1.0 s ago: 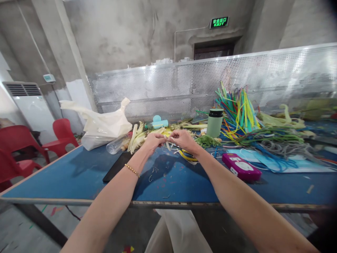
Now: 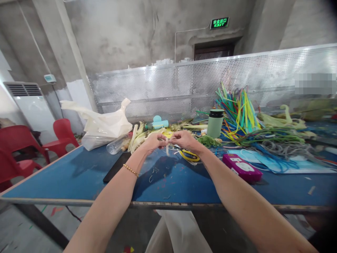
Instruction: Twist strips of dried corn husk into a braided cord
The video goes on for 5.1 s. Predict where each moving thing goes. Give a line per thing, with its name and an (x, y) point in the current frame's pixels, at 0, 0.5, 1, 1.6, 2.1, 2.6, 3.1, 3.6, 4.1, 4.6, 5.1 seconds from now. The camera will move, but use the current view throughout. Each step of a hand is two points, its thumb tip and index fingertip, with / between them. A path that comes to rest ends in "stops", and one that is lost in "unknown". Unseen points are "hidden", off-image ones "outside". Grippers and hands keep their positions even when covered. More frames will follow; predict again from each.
left hand: (171, 144)/(167, 143) (171, 145)/(170, 143) (172, 142)/(169, 144) (171, 141)/(169, 144) (173, 140)/(169, 142) (172, 142)/(169, 143) (167, 143)/(166, 144) (166, 141)/(163, 142) (162, 137)/(160, 139) (164, 137)/(162, 139) (168, 140)/(165, 140)
right hand: (168, 141)/(173, 144) (168, 141)/(173, 145) (168, 139)/(171, 142) (168, 137)/(170, 142) (169, 137)/(171, 141) (168, 137)/(170, 141) (168, 138)/(170, 141) (176, 133)/(172, 133) (173, 135)/(173, 140) (166, 135)/(170, 140) (175, 131)/(175, 130)

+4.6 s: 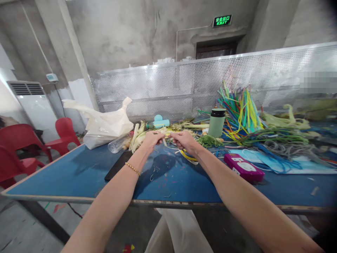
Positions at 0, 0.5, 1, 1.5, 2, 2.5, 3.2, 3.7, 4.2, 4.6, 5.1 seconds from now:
pale corn husk braid: (165, 138) (167, 141) (166, 140) (166, 142) (167, 141) (168, 142) (168, 142) (168, 142) (168, 142) (168, 145) (168, 146)
left hand: (165, 137)/(163, 138) (169, 139)/(166, 139) (168, 139)/(166, 139) (169, 139)/(167, 140) (170, 141)/(168, 141) (171, 142)/(168, 142) (170, 143)/(168, 144) (170, 145)/(169, 146) (170, 145)/(169, 146) (171, 149)/(171, 149) (172, 152)/(169, 151)
right hand: (168, 134)/(171, 139) (176, 130)/(176, 129) (170, 134)/(167, 133) (166, 138)/(165, 141) (169, 134)/(167, 136) (172, 137)/(171, 140) (173, 138)/(172, 141) (173, 139)/(172, 143) (173, 142)/(171, 139) (168, 145)/(170, 144) (168, 141)/(168, 141)

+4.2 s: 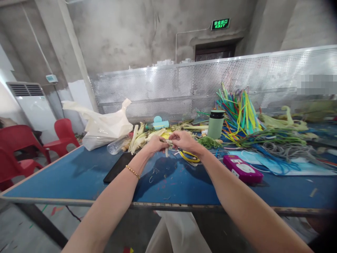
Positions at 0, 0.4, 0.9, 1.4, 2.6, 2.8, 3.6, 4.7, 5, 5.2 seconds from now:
pale corn husk braid: (167, 144) (167, 147) (167, 147) (169, 143) (170, 141) (170, 142) (165, 138) stops
left hand: (169, 147)/(168, 148) (170, 151)/(170, 150) (171, 154)/(168, 153) (172, 142)/(170, 143) (175, 140)/(170, 144) (175, 141)/(171, 144) (169, 136)/(165, 141) (168, 135)/(167, 137) stops
right hand: (172, 143)/(170, 140) (167, 147)/(169, 146) (167, 143)/(167, 143) (172, 131)/(172, 136) (172, 136)/(173, 138) (171, 136)/(173, 138) (164, 142)/(168, 144) (165, 138)/(169, 140) stops

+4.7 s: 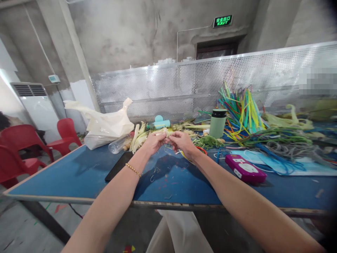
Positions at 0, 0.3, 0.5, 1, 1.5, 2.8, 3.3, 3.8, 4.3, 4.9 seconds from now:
pale corn husk braid: (166, 136) (167, 136) (167, 136) (170, 137) (170, 137) (170, 140) (171, 142) stops
left hand: (170, 134)/(168, 136) (171, 136)/(169, 136) (170, 136)/(168, 136) (172, 137)/(169, 136) (172, 138)/(170, 137) (174, 143)/(171, 142) (175, 146)/(171, 144) (175, 148)/(171, 147) (175, 141)/(170, 143) (176, 146)/(169, 146)
right hand: (166, 137)/(171, 139) (167, 136)/(171, 139) (166, 136)/(171, 140) (172, 132)/(176, 135) (176, 130)/(179, 134) (169, 137)/(170, 139) (169, 137)/(172, 139) (167, 138)/(166, 137) (171, 134)/(171, 136) (169, 137)/(169, 138)

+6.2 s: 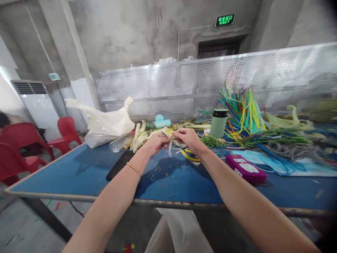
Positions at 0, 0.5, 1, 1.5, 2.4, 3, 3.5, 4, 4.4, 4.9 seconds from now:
right hand: (172, 132)/(174, 138) (172, 133)/(175, 139) (177, 127)/(181, 135) (169, 137)/(173, 139) (170, 139)/(173, 139) (171, 136)/(172, 138) (170, 136)/(172, 138) (170, 133)/(171, 138) (171, 133)/(175, 137) (172, 133)/(176, 136)

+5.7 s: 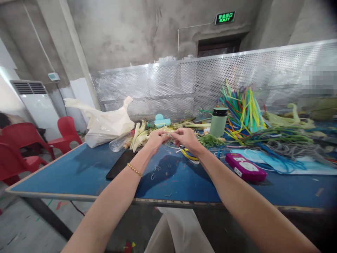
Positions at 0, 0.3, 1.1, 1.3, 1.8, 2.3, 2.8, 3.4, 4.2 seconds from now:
left hand: (172, 138)/(171, 136) (172, 137)/(170, 136) (173, 135)/(170, 133) (172, 135)/(170, 133) (173, 142)/(172, 141) (176, 138)/(172, 141) (176, 142)/(173, 142) (173, 138)/(173, 139) (171, 133)/(170, 134)

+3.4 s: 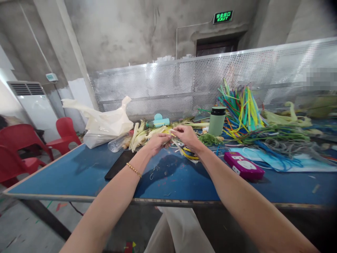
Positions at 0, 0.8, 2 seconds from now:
left hand: (172, 138)/(172, 139) (170, 133)/(169, 134) (171, 135)/(169, 133)
right hand: (171, 131)/(173, 134) (170, 136)/(172, 143) (168, 138)/(171, 141)

